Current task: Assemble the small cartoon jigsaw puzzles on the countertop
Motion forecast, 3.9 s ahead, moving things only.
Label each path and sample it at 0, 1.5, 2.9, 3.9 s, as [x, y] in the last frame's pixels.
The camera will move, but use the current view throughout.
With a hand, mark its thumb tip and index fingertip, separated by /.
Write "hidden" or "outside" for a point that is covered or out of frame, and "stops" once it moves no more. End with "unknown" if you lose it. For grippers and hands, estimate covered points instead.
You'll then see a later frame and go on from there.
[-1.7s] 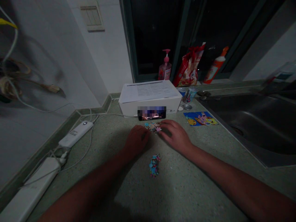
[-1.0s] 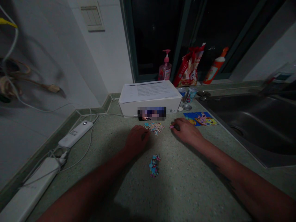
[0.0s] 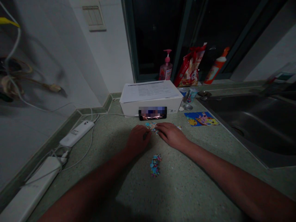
left hand: [150, 132]/[150, 134] [153, 137]/[154, 136] [151, 135]/[152, 133] [151, 134]/[152, 133]

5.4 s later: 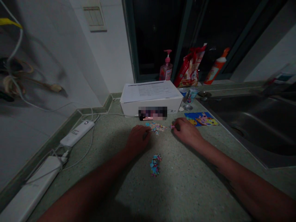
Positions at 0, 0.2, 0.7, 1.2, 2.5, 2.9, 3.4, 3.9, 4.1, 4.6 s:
pale patterned jigsaw piece: hidden hidden hidden hidden [155, 134] [154, 134] [155, 135] [155, 137] [152, 147] [153, 159]
right hand: [174, 127]/[173, 126] [173, 127]/[171, 125] [165, 130]/[164, 126] [166, 129]/[165, 129] [157, 135]/[154, 133] [158, 135]/[155, 132] [157, 137]/[154, 133] [158, 138]/[155, 135] [156, 147]/[153, 146] [155, 160]/[152, 158]

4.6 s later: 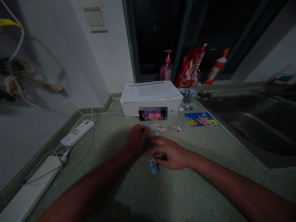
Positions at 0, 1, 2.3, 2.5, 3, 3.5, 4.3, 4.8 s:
left hand: [145, 129]/[148, 131] [146, 130]/[148, 131] [154, 138]/[156, 137] [153, 137]/[155, 136] [153, 137]/[155, 137] [152, 137]/[154, 134] [153, 136]/[154, 133] [149, 132]/[150, 129]
right hand: [155, 160]/[152, 159] [165, 130]/[163, 129] [158, 137]/[159, 139] [159, 136]/[159, 138] [159, 137]/[158, 138] [158, 137]/[159, 137] [158, 138]/[157, 134] [158, 142]/[156, 138]

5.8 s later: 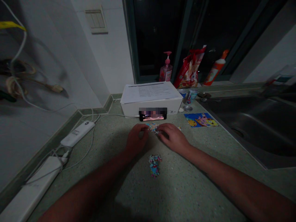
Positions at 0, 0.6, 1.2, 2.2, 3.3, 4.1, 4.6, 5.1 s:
pink patterned jigsaw piece: hidden hidden hidden hidden [155, 134] [155, 135] [156, 133] [163, 127]
left hand: [146, 131]/[148, 128] [147, 131]/[148, 129] [147, 131]/[148, 129] [147, 131]/[149, 130] [152, 137]/[154, 135] [154, 136]/[154, 135] [152, 136]/[153, 134] [150, 134]/[151, 132]
right hand: [159, 134]/[156, 132] [162, 131]/[158, 127] [162, 132]/[158, 127] [161, 132]/[157, 126] [156, 136]/[156, 135] [157, 137]/[155, 135] [158, 134]/[158, 134] [166, 127]/[164, 127]

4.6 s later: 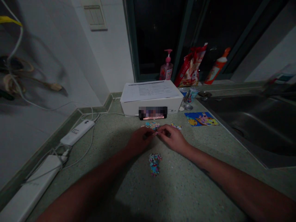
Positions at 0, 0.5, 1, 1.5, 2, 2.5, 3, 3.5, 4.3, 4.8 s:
pink patterned jigsaw piece: [156, 133] [163, 126] [173, 125] [172, 126] hidden hidden hidden hidden hidden hidden
yellow multicolored jigsaw piece: hidden hidden hidden hidden [156, 133] [156, 136] [155, 136] [155, 135] [159, 132] [173, 125]
right hand: [158, 133]/[158, 133] [166, 126]/[164, 126] [175, 123]/[173, 123] [177, 125]/[174, 125] [161, 134]/[158, 134] [159, 136]/[159, 137] [157, 137]/[156, 136] [157, 138]/[156, 138] [161, 134]/[159, 132] [174, 125]/[174, 126]

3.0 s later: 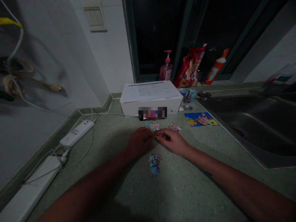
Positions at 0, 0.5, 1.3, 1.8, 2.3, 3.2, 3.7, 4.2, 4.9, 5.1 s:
yellow multicolored jigsaw piece: [155, 136] [155, 136] [159, 132] [173, 125] hidden hidden hidden hidden hidden hidden
right hand: [157, 138]/[156, 137] [157, 139]/[156, 139] [161, 135]/[159, 132] [173, 125]/[174, 126] [173, 127]/[173, 127] [159, 132]/[154, 129] [160, 131]/[155, 129] [158, 134]/[155, 134] stops

